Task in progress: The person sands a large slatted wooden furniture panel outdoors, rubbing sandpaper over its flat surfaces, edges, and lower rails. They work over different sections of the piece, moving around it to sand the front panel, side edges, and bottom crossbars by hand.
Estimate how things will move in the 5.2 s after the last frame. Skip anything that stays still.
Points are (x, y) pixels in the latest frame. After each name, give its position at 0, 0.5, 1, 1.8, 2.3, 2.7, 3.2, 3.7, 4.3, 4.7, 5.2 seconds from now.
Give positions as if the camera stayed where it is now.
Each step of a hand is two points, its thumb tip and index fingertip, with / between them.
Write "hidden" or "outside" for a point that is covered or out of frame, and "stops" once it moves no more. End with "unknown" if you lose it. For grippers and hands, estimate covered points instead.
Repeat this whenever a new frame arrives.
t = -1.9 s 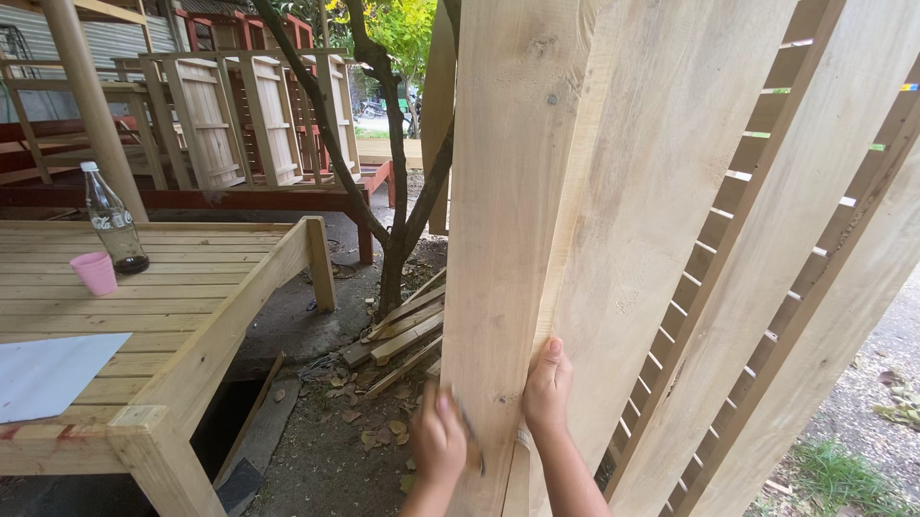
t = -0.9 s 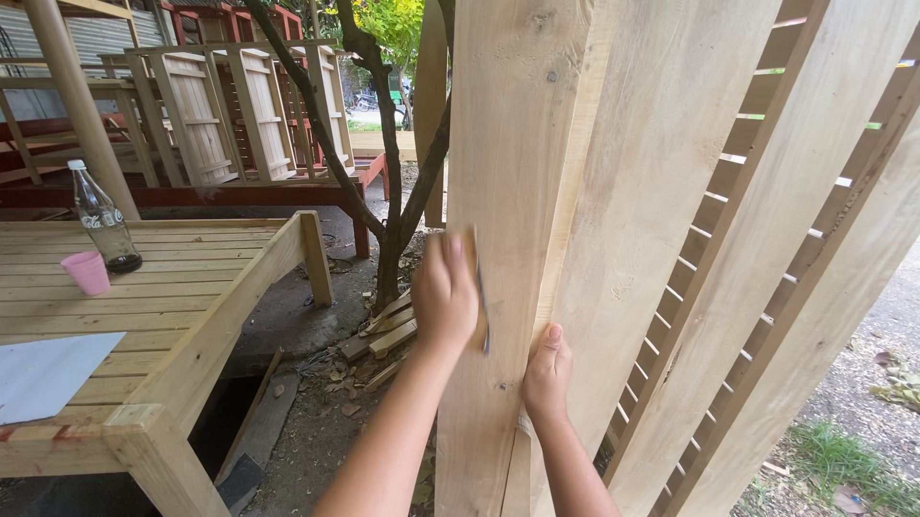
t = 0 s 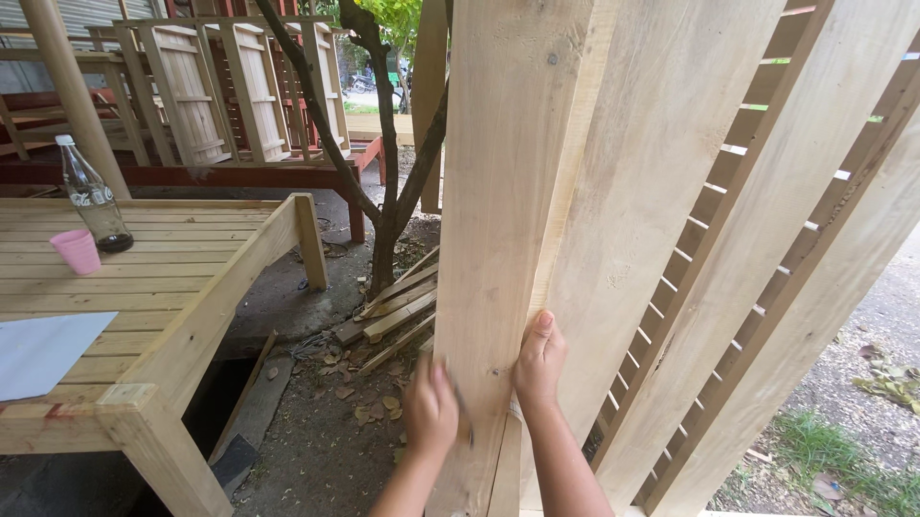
tan-backed sandpaper sheet: (457, 402) (469, 308) (472, 312) (475, 248) (472, 333) (458, 432) (468, 362) (465, 307) (476, 418) (463, 476) (482, 239)
left hand: (441, 336)/(456, 343) (457, 240)/(464, 243) (459, 240)/(464, 258) (459, 175)/(466, 181) (452, 261)/(466, 272) (436, 363)/(450, 368) (445, 292)/(463, 293) (449, 234)/(453, 250) (482, 310)/(422, 269) (474, 387)/(451, 385) (475, 162)/(459, 182)
right hand: (550, 294)/(528, 329) (534, 285)/(534, 285) (503, 280)/(544, 260) (525, 274)/(545, 253) (529, 276)/(550, 256) (531, 278)/(546, 260) (534, 279)/(545, 265) (541, 273)/(550, 263) (546, 274)/(555, 257) (539, 277)/(549, 259) (533, 276)/(543, 256)

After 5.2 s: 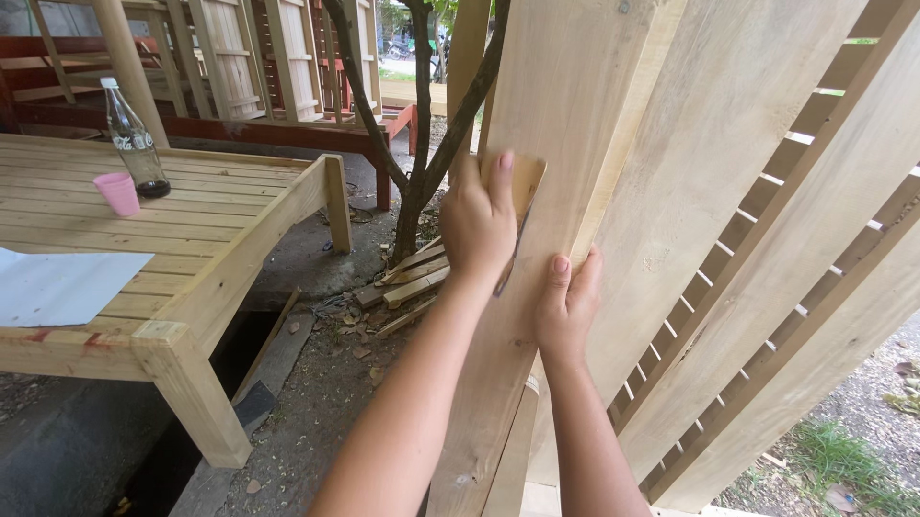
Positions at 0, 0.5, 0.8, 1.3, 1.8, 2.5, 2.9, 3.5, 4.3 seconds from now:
tan-backed sandpaper sheet: (515, 208) (420, 402) (466, 383) (660, 192) (504, 424) (508, 423) (496, 448) (502, 458) (523, 421)
left hand: (516, 126)/(496, 148) (409, 352)/(416, 365) (438, 336)/(471, 338) (468, 310)/(481, 305) (445, 326)/(487, 323) (410, 370)/(460, 365) (428, 369)/(472, 360) (435, 373)/(465, 361) (455, 359)/(462, 376)
right hand: (562, 252)/(574, 234) (550, 300)/(607, 263) (479, 403)/(485, 363) (637, 180)/(674, 188) (504, 432)/(488, 386) (521, 431)/(488, 395) (499, 450)/(475, 409) (512, 472)/(485, 424) (523, 444)/(516, 390)

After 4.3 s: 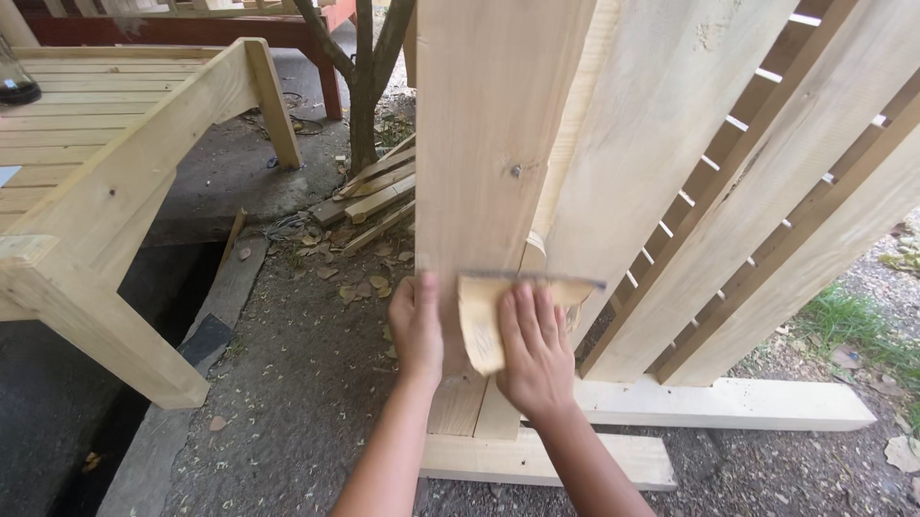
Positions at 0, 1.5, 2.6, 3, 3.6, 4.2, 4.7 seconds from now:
tan-backed sandpaper sheet: (515, 314) (512, 315) (503, 385) (503, 395) (483, 284) (508, 209) (552, 181)
left hand: (427, 251)/(440, 275) (432, 270)/(423, 267) (429, 266)/(417, 255) (430, 266)/(417, 253) (439, 267)/(440, 259) (428, 370)/(399, 320) (415, 388)/(394, 337)
right hand: (517, 340)/(505, 281) (485, 355)/(523, 308) (477, 378)/(510, 332) (475, 381)/(517, 338) (481, 320)/(491, 262) (470, 256)/(464, 208) (530, 236)/(520, 193)

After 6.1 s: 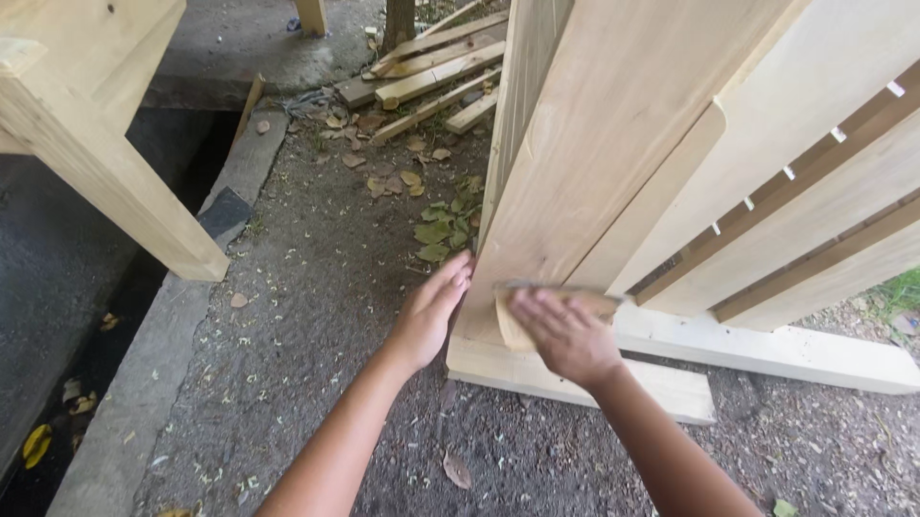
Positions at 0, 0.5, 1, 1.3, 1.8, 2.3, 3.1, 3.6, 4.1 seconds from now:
tan-backed sandpaper sheet: (549, 312) (580, 306) (539, 301) (551, 304) (520, 300) (558, 303) (520, 340) (520, 263) (612, 212)
left hand: (467, 274)/(470, 251) (466, 267)/(473, 251) (462, 261)/(484, 264) (462, 268)/(456, 252) (459, 275)/(449, 254) (467, 278)/(446, 257) (460, 267)/(469, 247) (429, 255)/(444, 248) (449, 263)/(471, 268)
right hand: (538, 321)/(497, 297) (564, 313)/(532, 279) (534, 331)/(508, 294) (535, 325)/(506, 286) (518, 330)/(493, 290) (536, 325)/(507, 284) (510, 364)/(477, 338) (493, 272)/(467, 236) (569, 238)/(562, 196)

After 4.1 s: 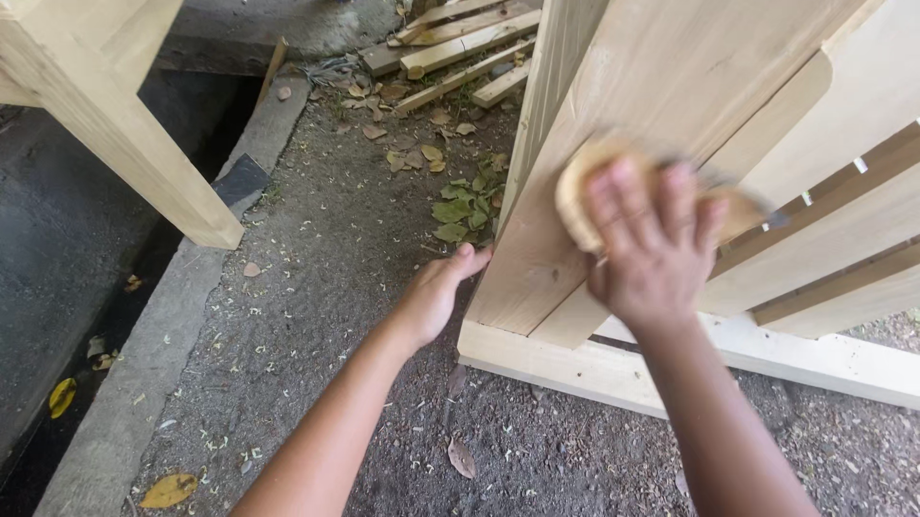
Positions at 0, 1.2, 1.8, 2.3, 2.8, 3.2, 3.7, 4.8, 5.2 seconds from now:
tan-backed sandpaper sheet: (647, 198) (634, 217) (659, 211) (544, 354) (741, 445) (568, 391) (636, 401) (598, 398) (570, 405)
left hand: (466, 245)/(489, 250) (484, 316)/(459, 247) (483, 310)/(462, 239) (441, 323)/(449, 275) (478, 395)/(479, 355) (482, 395)/(485, 354) (503, 406)/(510, 380) (489, 397)/(500, 357) (490, 417)/(504, 361)
right hand: (597, 225)/(593, 177) (622, 251)/(599, 217) (624, 244)/(607, 203) (543, 381)/(530, 337) (692, 417)/(698, 402) (542, 378)/(558, 347) (591, 393)/(605, 354) (566, 391)/(579, 355) (542, 402)/(550, 363)

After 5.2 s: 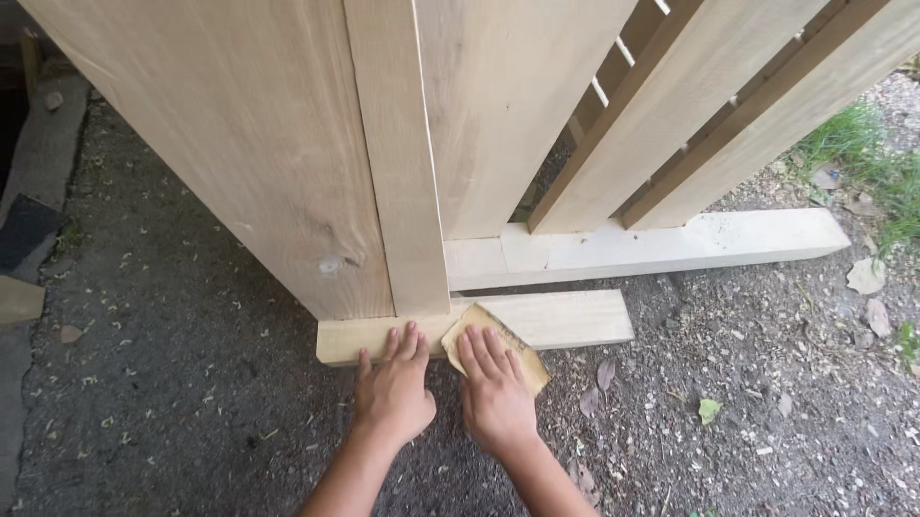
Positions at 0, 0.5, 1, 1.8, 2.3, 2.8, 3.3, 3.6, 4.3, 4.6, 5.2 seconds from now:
tan-backed sandpaper sheet: (494, 350) (503, 322) (490, 343) (489, 347) (502, 324) (489, 335) (494, 348) (493, 333) (563, 323) (556, 321) (577, 321)
left hand: (418, 389)/(419, 329) (411, 365)/(418, 327) (408, 368)/(418, 326) (398, 378)/(401, 318) (402, 378)/(402, 318) (409, 377)/(403, 319) (404, 374)/(402, 316) (399, 375)/(399, 317) (398, 385)/(396, 319) (394, 385)/(399, 315) (367, 385)/(348, 314)
right hand: (467, 357)/(466, 316) (472, 355)/(476, 316) (466, 350)/(469, 307) (454, 354)/(461, 313) (459, 346)/(465, 303) (453, 363)/(453, 319) (464, 352)/(464, 308) (465, 348)/(465, 302) (510, 325)/(517, 288) (509, 320)/(508, 291) (517, 312)/(524, 281)

